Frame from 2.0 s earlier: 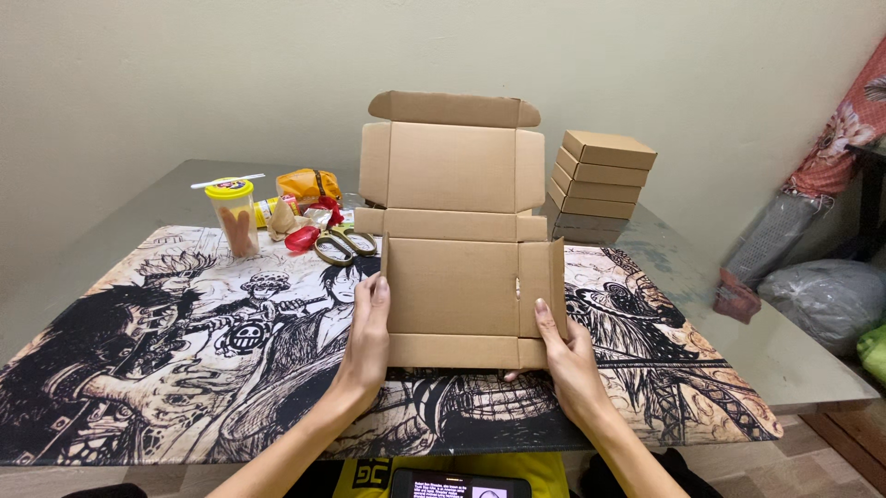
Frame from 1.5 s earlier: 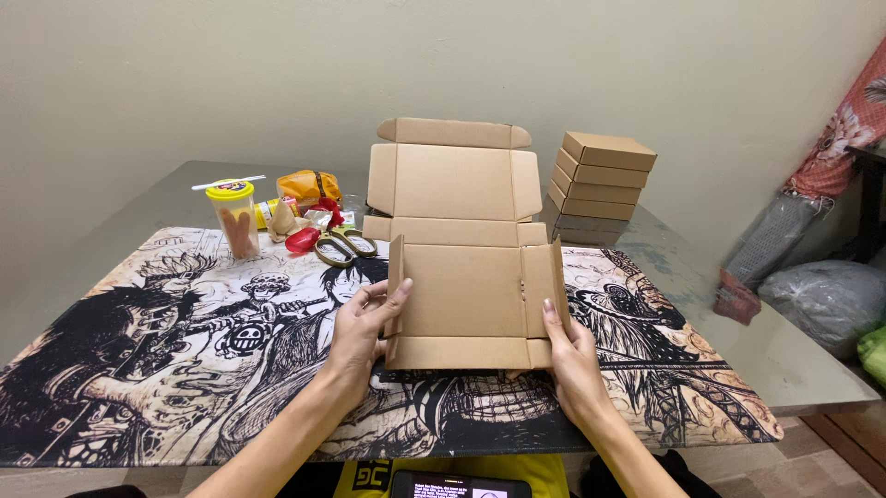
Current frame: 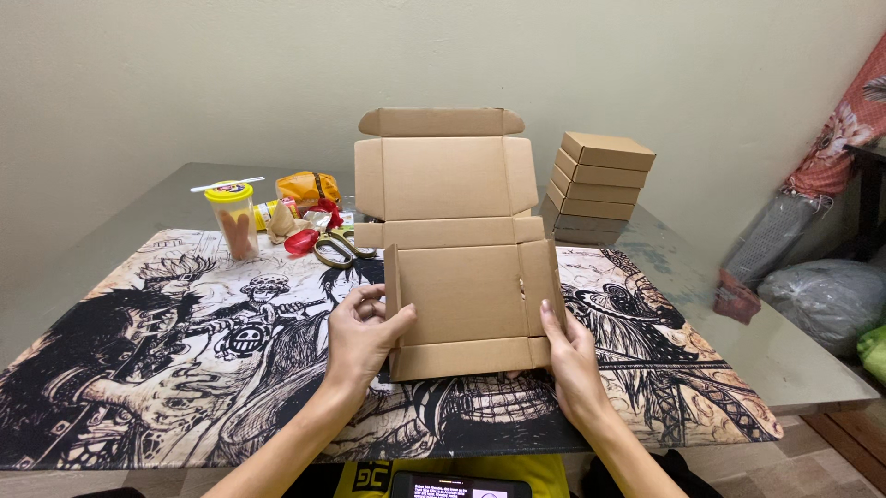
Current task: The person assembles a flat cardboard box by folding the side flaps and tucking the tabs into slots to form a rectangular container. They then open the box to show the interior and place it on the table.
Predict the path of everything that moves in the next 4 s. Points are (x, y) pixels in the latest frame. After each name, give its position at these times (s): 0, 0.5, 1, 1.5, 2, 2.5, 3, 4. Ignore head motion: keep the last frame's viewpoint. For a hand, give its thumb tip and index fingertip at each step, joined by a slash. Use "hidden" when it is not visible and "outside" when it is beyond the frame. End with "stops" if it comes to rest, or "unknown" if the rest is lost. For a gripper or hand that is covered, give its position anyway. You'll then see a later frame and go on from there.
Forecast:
brown cardboard mailer box: (454, 253) (458, 253) (464, 265) (483, 302) (480, 311) (477, 303) (481, 313) (483, 340)
left hand: (411, 314)/(393, 296) (405, 306)/(399, 293) (400, 302)/(403, 292) (417, 334)/(416, 320) (412, 343)/(417, 316) (414, 339)/(412, 272) (419, 310)/(427, 281) (420, 319)/(416, 319)
right hand: (544, 313)/(533, 301) (566, 301)/(546, 290) (550, 314)/(537, 314) (563, 320)/(569, 294) (560, 330)/(542, 290) (556, 319)/(550, 277) (564, 309)/(559, 290) (570, 306)/(551, 286)

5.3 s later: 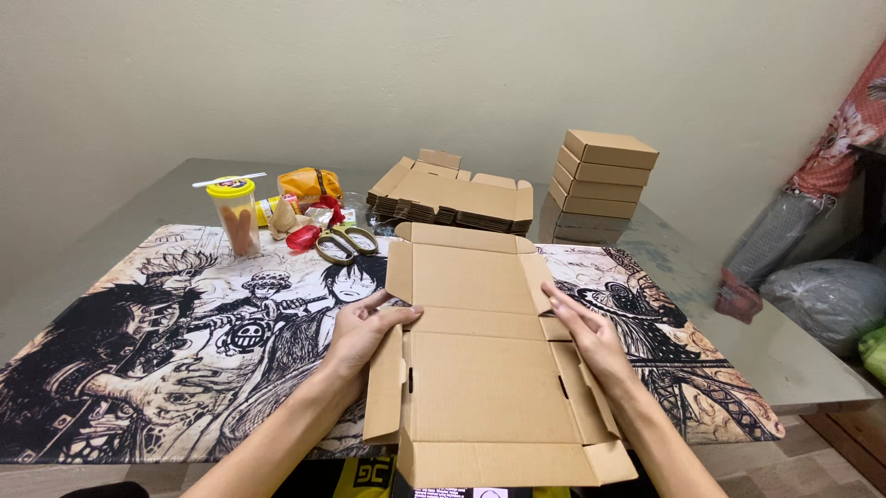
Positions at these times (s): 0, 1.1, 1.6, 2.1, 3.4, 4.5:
brown cardboard mailer box: (479, 346) (492, 378) (489, 385) (479, 391) (491, 401) (477, 336)
left hand: (419, 319)/(407, 296) (422, 315)/(416, 302) (415, 317)/(410, 296) (410, 325)/(406, 280) (420, 339)/(418, 298) (413, 333)/(417, 340)
right hand: (554, 311)/(544, 289) (563, 323)/(568, 283) (557, 329)/(545, 292) (546, 330)/(532, 288) (562, 302)/(562, 299) (517, 350)/(512, 318)

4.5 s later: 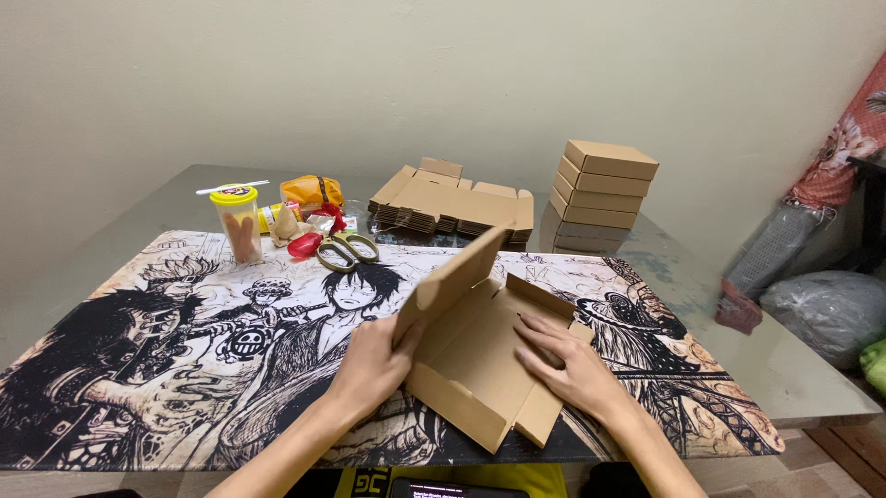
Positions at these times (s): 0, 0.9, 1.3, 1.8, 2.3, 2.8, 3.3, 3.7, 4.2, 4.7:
brown cardboard mailer box: (478, 346) (472, 329) (465, 324) (485, 338) (478, 347) (475, 348) (472, 344) (464, 324) (445, 280) (443, 256)
left hand: (414, 342)/(418, 349) (429, 323)/(413, 359) (425, 319)/(421, 354) (422, 371)/(441, 314) (442, 383)/(439, 304) (450, 388)/(446, 307) (455, 379)/(442, 304) (429, 319)/(443, 299) (390, 291)/(417, 283) (425, 314)/(438, 363)
right hand: (517, 360)/(513, 328) (507, 364)/(558, 321) (521, 331)/(543, 291) (581, 313)/(553, 304) (541, 337)/(545, 306) (520, 338)/(525, 322) (527, 326)/(529, 313) (515, 348)/(530, 305) (542, 326)/(549, 297) (527, 337)/(548, 293)

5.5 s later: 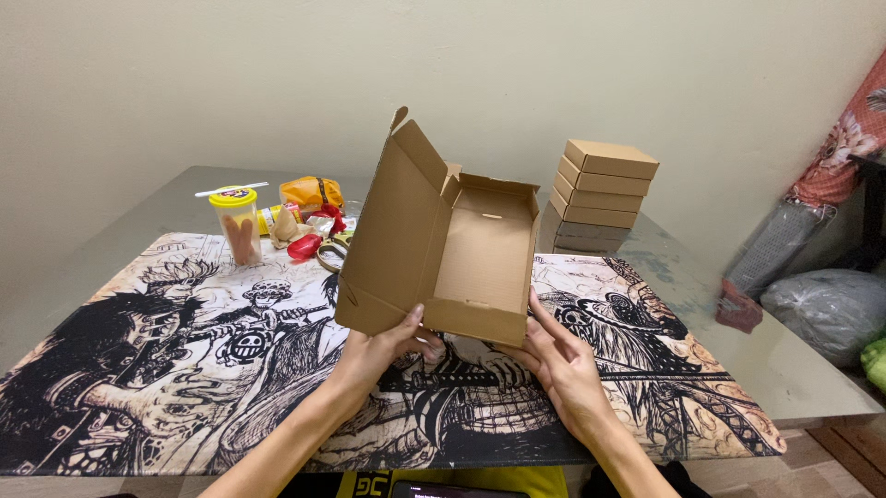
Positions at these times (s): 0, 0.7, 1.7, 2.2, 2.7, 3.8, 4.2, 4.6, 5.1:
brown cardboard mailer box: (446, 252) (495, 275) (487, 260) (489, 260) (476, 257) (481, 336) (484, 339) (484, 327) (505, 275)
left hand: (422, 316)/(431, 310) (440, 331)/(427, 282) (440, 331)/(443, 301) (450, 337)/(449, 320) (408, 308)/(412, 285) (401, 305)/(417, 312) (395, 299)/(409, 299) (389, 296)/(403, 289) (462, 358)/(434, 306)
right hand: (533, 336)/(534, 299) (483, 362)/(497, 329) (473, 374)/(479, 329) (471, 371)/(474, 360) (478, 385)/(476, 326) (559, 370)/(499, 351) (556, 368)/(527, 364) (557, 351)/(539, 349) (536, 335)/(551, 344)

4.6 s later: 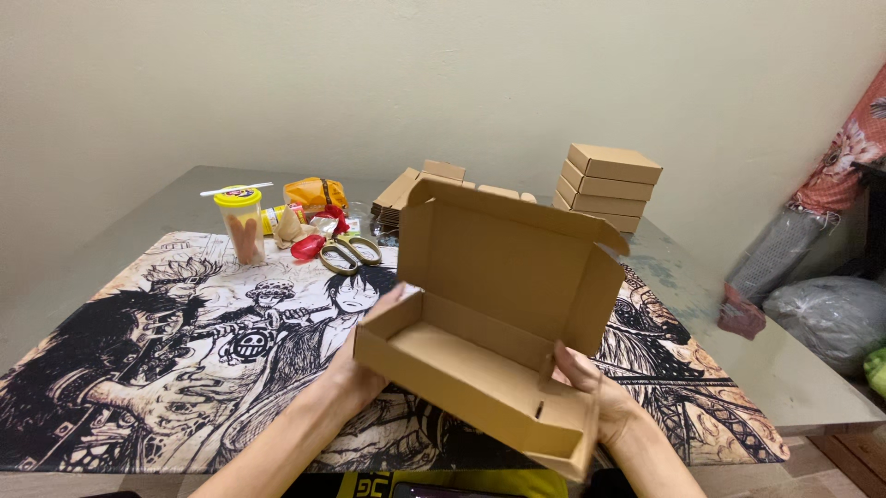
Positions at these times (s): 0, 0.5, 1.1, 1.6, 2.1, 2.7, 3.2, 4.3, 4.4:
brown cardboard mailer box: (487, 329) (510, 278) (519, 269) (519, 249) (490, 281) (556, 320) (530, 326) (478, 294) (487, 303)
left hand: (394, 298)/(408, 290) (467, 359)/(438, 308) (449, 342)/(459, 344) (450, 365)/(461, 328) (479, 394)/(486, 365) (483, 416)/(481, 397) (477, 416)/(467, 395) (489, 391)/(481, 375) (481, 380)/(468, 361)
right hand: (560, 355)/(542, 353) (540, 338)/(555, 347) (540, 332)/(537, 323) (573, 335)/(517, 299) (515, 341)/(521, 337) (499, 350)/(508, 329) (493, 360)/(490, 349) (509, 347)/(516, 322) (522, 344)/(527, 315)

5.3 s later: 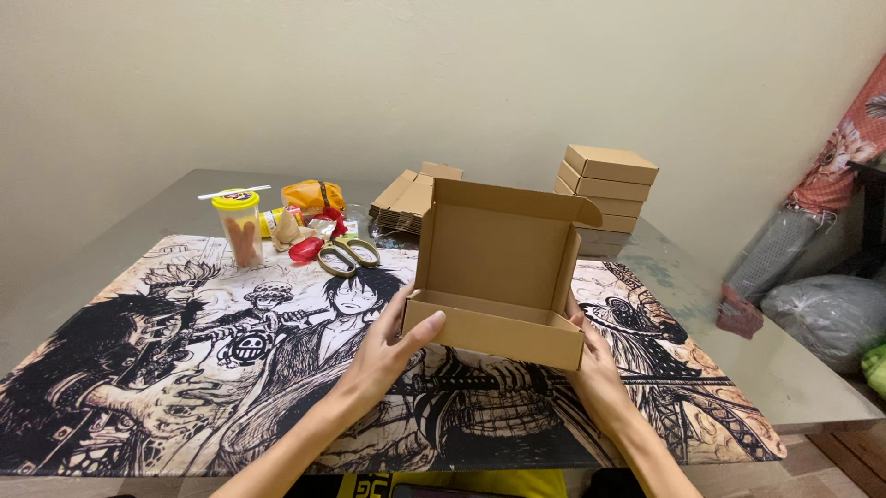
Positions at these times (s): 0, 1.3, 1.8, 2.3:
brown cardboard mailer box: (496, 284) (489, 313) (487, 328) (481, 319)
left hand: (435, 329)/(411, 281) (431, 319)/(400, 263) (446, 330)/(423, 267) (437, 336)/(426, 277)
right hand: (563, 339)/(572, 306) (549, 338)/(570, 283) (546, 349)/(553, 296) (536, 356)/(557, 284)

